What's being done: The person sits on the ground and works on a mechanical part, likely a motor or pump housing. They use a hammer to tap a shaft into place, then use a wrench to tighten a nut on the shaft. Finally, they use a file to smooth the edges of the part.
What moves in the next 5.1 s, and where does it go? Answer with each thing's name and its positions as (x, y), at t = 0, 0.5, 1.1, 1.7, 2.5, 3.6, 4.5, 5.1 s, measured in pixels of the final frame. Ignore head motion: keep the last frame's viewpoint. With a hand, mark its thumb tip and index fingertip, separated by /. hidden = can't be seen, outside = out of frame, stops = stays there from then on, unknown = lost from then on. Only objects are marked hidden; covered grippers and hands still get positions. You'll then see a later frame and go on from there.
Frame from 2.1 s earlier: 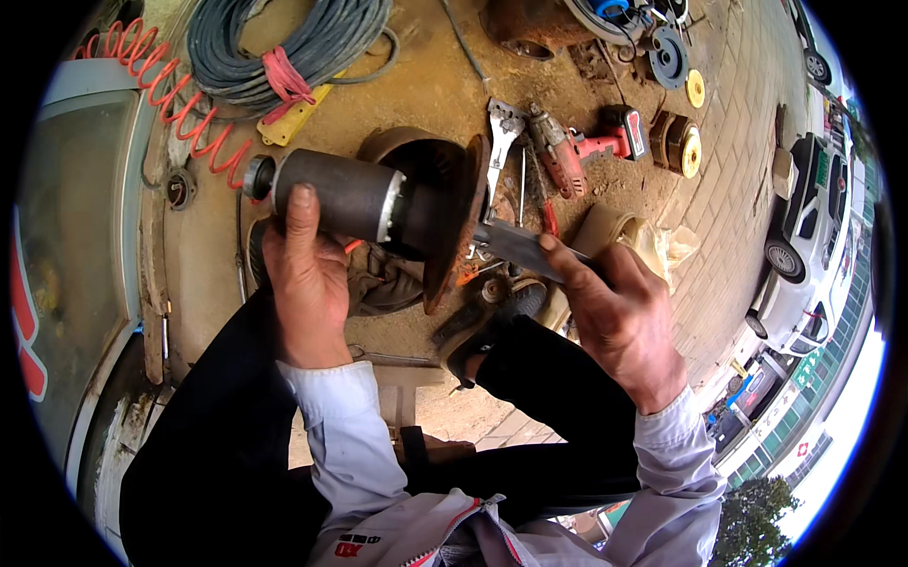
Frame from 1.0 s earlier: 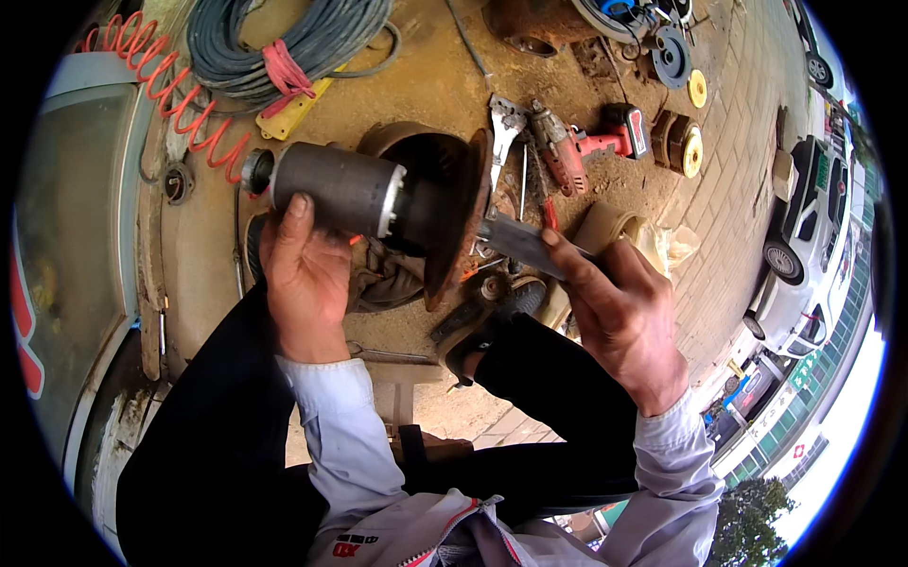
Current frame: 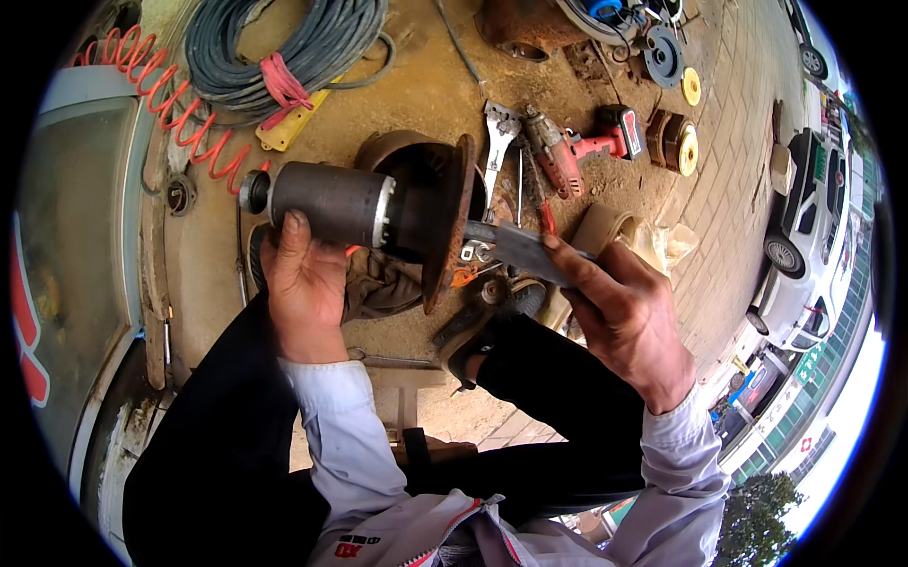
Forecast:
flat metal file: (539, 257) (525, 250) (532, 252) (543, 255) (513, 247) (509, 243) (504, 245) (512, 247)
right hand: (578, 291)/(548, 239) (577, 286)/(542, 237) (578, 284)/(541, 237) (587, 288)/(547, 237) (575, 283)/(531, 234) (567, 282)/(529, 236) (568, 279)/(523, 234) (573, 286)/(532, 235)

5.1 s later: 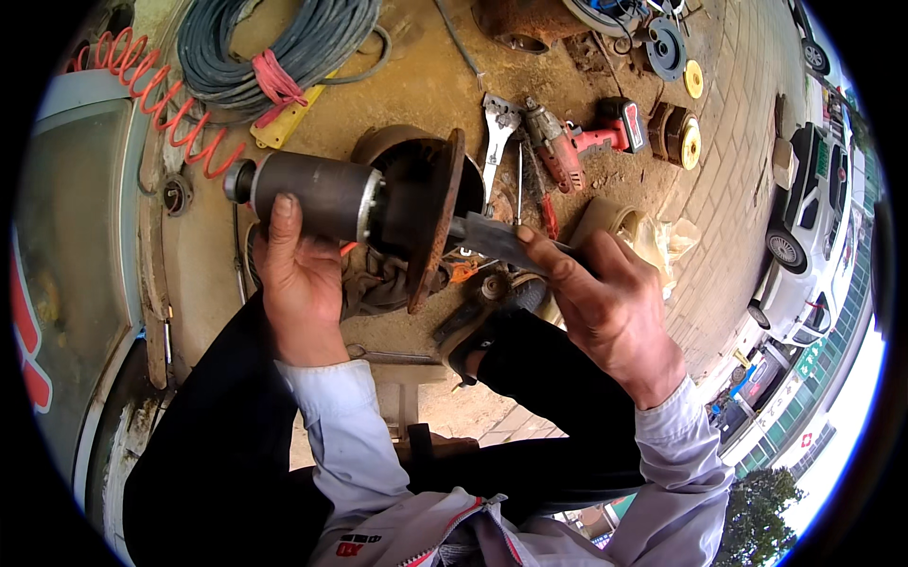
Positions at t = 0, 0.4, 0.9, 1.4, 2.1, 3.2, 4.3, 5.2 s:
flat metal file: (514, 247) (544, 254) (536, 254) (512, 248) (543, 259) (516, 249) (495, 235) (518, 248)
left hand: (278, 204)/(294, 173) (288, 200)/(293, 169) (283, 196)/(300, 170) (275, 205)/(296, 163) (290, 194)/(296, 164) (284, 212)/(290, 162) (281, 216)/(285, 155) (271, 218)/(287, 153)
right hand: (575, 286)/(534, 235) (579, 283)/(541, 234) (577, 285)/(541, 238) (576, 286)/(534, 237) (576, 287)/(539, 238) (563, 287)/(530, 234) stops

